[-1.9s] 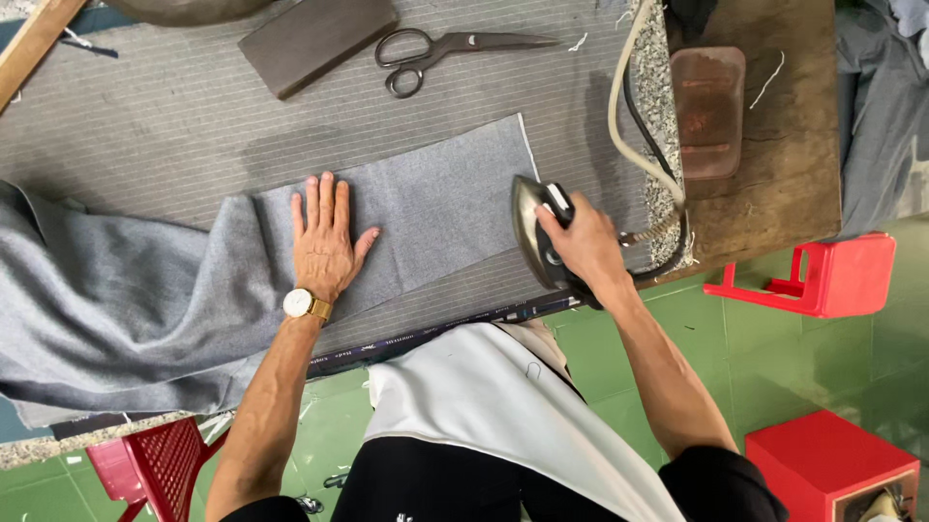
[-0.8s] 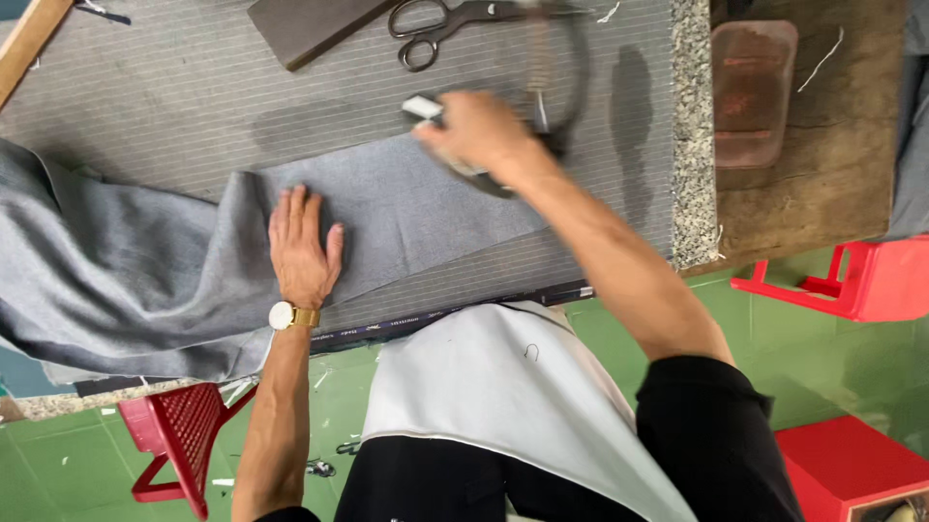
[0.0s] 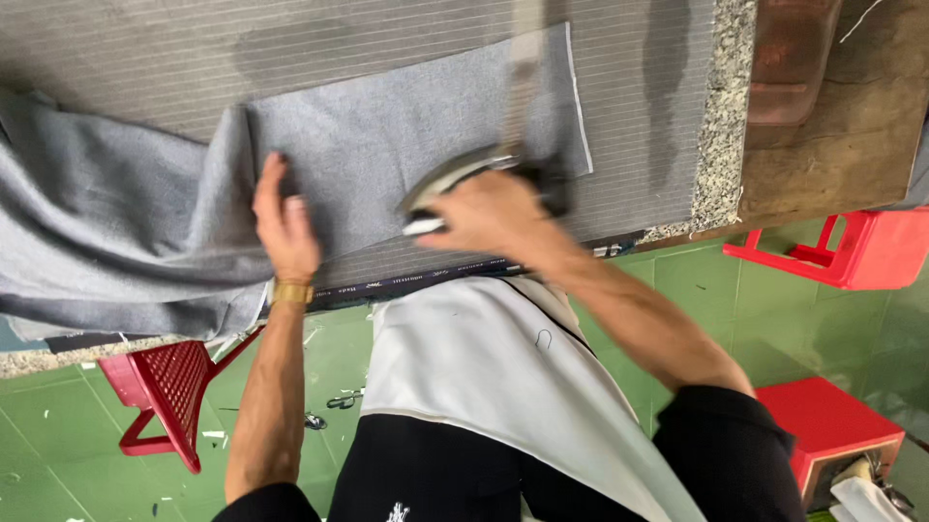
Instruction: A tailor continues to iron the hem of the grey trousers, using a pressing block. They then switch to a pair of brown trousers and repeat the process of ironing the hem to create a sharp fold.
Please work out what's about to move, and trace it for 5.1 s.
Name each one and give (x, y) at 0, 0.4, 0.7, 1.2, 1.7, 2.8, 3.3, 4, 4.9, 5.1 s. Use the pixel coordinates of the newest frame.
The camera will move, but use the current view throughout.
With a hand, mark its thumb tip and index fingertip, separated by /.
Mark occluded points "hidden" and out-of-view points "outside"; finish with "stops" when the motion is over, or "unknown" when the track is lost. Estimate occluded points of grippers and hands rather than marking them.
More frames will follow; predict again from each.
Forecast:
steam iron with black handle: (486, 196) (471, 193) (633, 151) (378, 194) (588, 63) (688, 66) (688, 66) (638, 83) (592, 85) (572, 127)
grey trousers: (225, 210) (234, 214) (248, 182) (208, 182) (198, 202) (111, 208) (212, 205) (221, 204) (223, 200) (211, 215)
left hand: (300, 199)/(293, 166) (282, 202)/(292, 170) (301, 207)/(302, 174) (206, 194)/(235, 179) (274, 140)/(235, 102) (53, 163)/(35, 153) (290, 289)/(275, 272) (424, 202)/(389, 143) (399, 202)/(357, 150) (375, 218)/(340, 181)
right hand: (412, 246)/(429, 220) (410, 242)/(421, 217) (568, 188)/(592, 167) (303, 220)/(332, 194) (538, 14)/(567, 14) outside (553, 175)/(549, 160) (595, 70)/(627, 30) (557, 37)/(592, 37) (535, 101)/(564, 87)

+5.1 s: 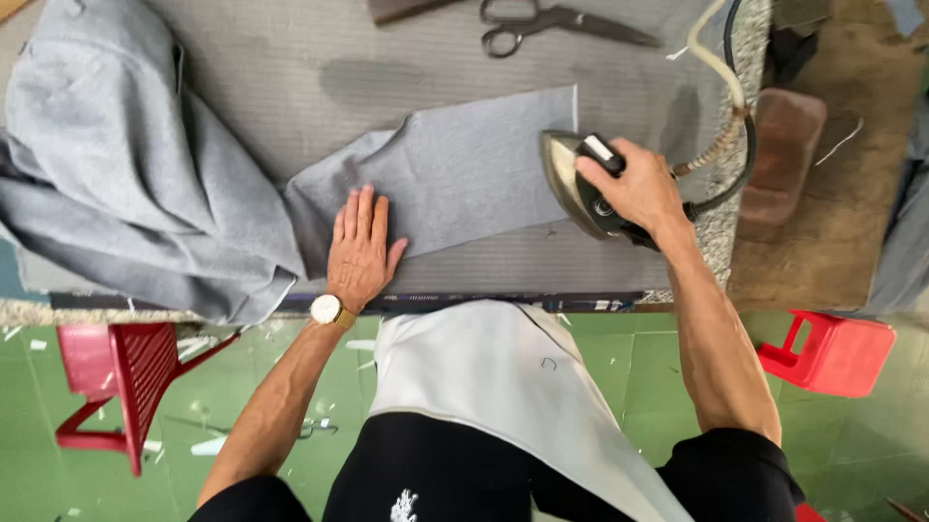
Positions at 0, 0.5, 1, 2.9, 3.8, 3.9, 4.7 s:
steam iron with black handle: (602, 188) (404, 202) (557, 154) (802, 151) (809, 157) stops
grey trousers: (261, 203) (261, 197) (275, 197) (276, 213) (143, 199) (82, 212) (263, 166)
left hand: (406, 237)/(384, 197) (359, 283)/(354, 269) (359, 281)/(355, 269) (305, 309)/(294, 304) outside outside (419, 219)/(408, 190)
right hand: (575, 161)/(598, 156) (337, 226)/(355, 201) (512, 127)/(541, 131) (806, 135)/(807, 134) outside outside (590, 142)/(579, 120)

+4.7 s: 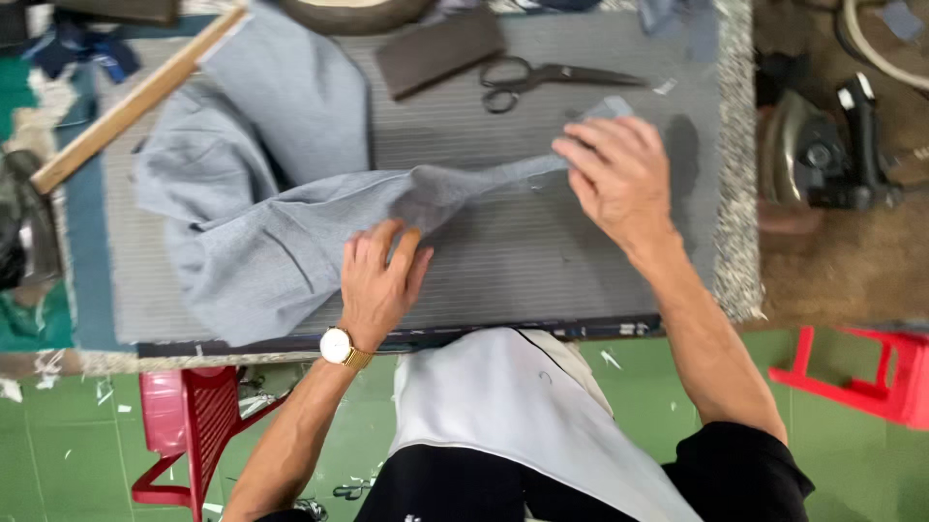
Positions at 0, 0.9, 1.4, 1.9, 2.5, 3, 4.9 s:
grey trousers: (298, 210) (346, 184) (412, 200) (334, 180) (334, 197) (347, 219) (480, 107)
left hand: (427, 245)/(415, 220) (302, 171)/(295, 175) (135, 181)/(144, 198) (341, 182)/(326, 187) (475, 267)/(462, 231) (369, 282)/(343, 265) (472, 153)/(455, 114)
right hand: (569, 163)/(555, 146) (630, 136)/(624, 150) (742, 79)/(762, 106) (604, 205)/(595, 198) (571, 209)/(573, 201) (708, 221)/(717, 209) unknown

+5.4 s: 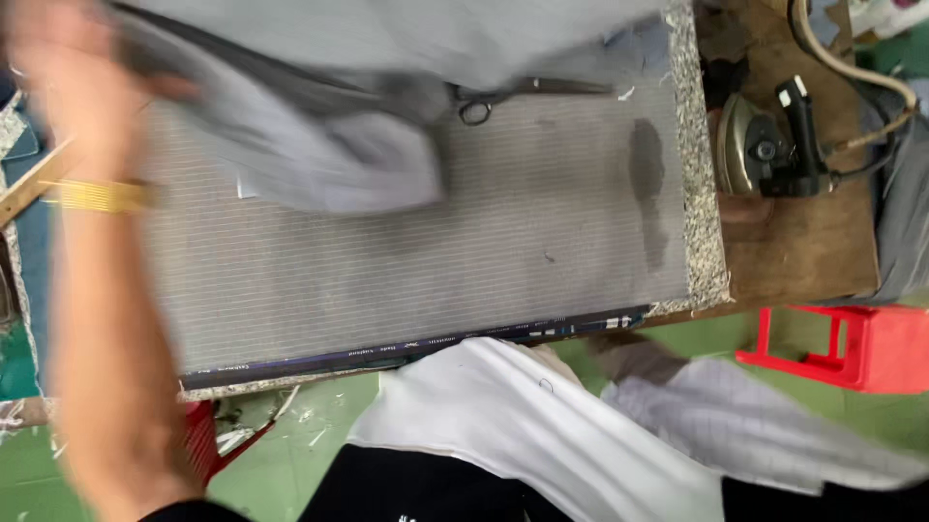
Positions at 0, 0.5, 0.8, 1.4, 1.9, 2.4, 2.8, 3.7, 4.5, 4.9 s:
grey trousers: (348, 87) (214, 115) (249, 185) (275, 190) (259, 195) (264, 187) (283, 180) (264, 214) (255, 211) (257, 215)
left hand: (90, 25)/outside (18, 252)/(10, 250) (179, 304)/(187, 291) (233, 252)/(203, 230) (369, 211)/(349, 171) (402, 181)/(391, 145) (412, 177)/(402, 141) (453, 254)/(445, 211) (318, 268)/(295, 234) (334, 225)/(316, 186)

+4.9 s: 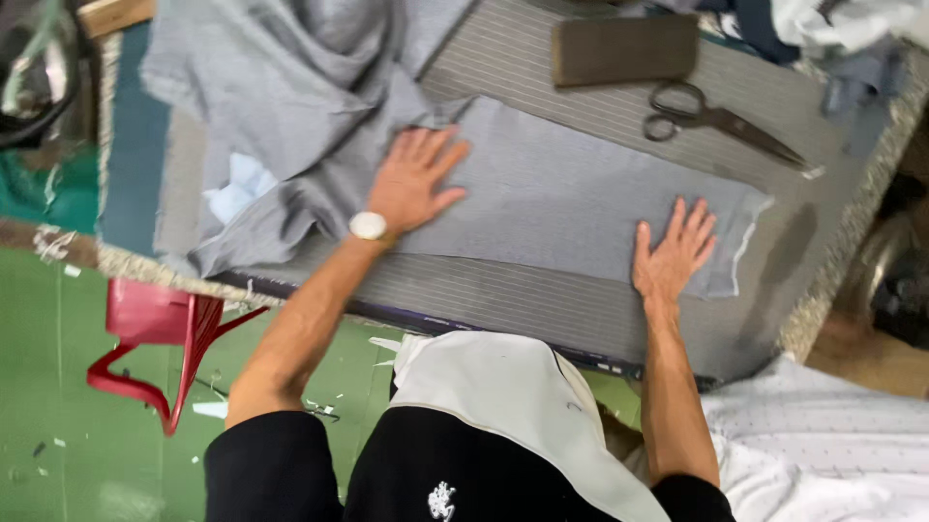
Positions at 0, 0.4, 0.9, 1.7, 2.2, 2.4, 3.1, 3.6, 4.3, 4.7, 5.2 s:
steam iron with black handle: (888, 276) (888, 276) (888, 276) (888, 276) (888, 276) (908, 288) (816, 305) (611, 181) (677, 225) (752, 236) (727, 235)
grey trousers: (392, 145) (407, 144) (444, 152) (550, 189) (551, 181) (550, 184) (452, 159) (387, 145) (411, 135) (419, 138) (424, 143)
left hand: (476, 197)/(476, 148) (533, 203)/(535, 149) (610, 258)/(621, 211) (730, 265)/(743, 219) (729, 264)/(743, 218) (730, 265)/(747, 219) (534, 211)/(518, 169) (495, 159)/(487, 109) (489, 165)/(487, 117) stops
right hand: (642, 227)/(683, 203) (562, 216)/(592, 182) (726, 282)/(729, 284) (774, 243)/(791, 229) (897, 275)/outside outside (829, 293)/(853, 278) (578, 150)/(593, 148) (672, 194)/(679, 200) (785, 191)/(790, 214) (753, 189)/(750, 197)

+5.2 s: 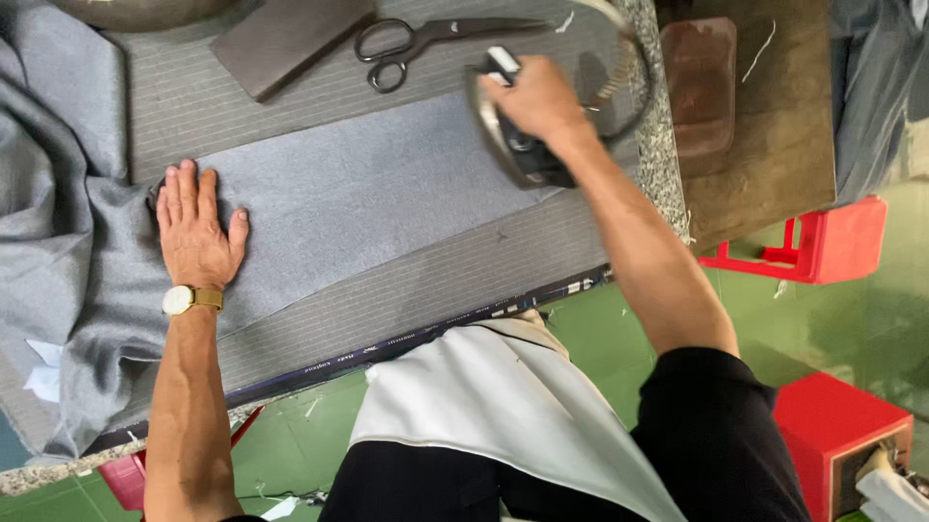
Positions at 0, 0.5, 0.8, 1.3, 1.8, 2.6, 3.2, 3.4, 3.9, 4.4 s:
steam iron with black handle: (523, 128) (481, 163) (350, 253) (423, 227) (544, 198) (527, 148) (571, 142) (557, 162) (400, 246) (504, 192)
grey trousers: (152, 239) (132, 261) (141, 271) (153, 241) (153, 221) (145, 211) (146, 225) (148, 228) (143, 221) (147, 218)
left hand: (243, 210)/(210, 170) (246, 240)/(217, 204) (193, 311)/(190, 285) (220, 286)/(198, 268) stops
right hand: (481, 83)/(494, 89) (405, 190)/(429, 172) (257, 334)/(290, 304) (353, 281)/(370, 264) (502, 199)/(517, 195) (497, 102)/(511, 123) (546, 100)/(572, 103) (514, 155)/(537, 141) (335, 316)/(354, 282) (462, 170)/(488, 160)

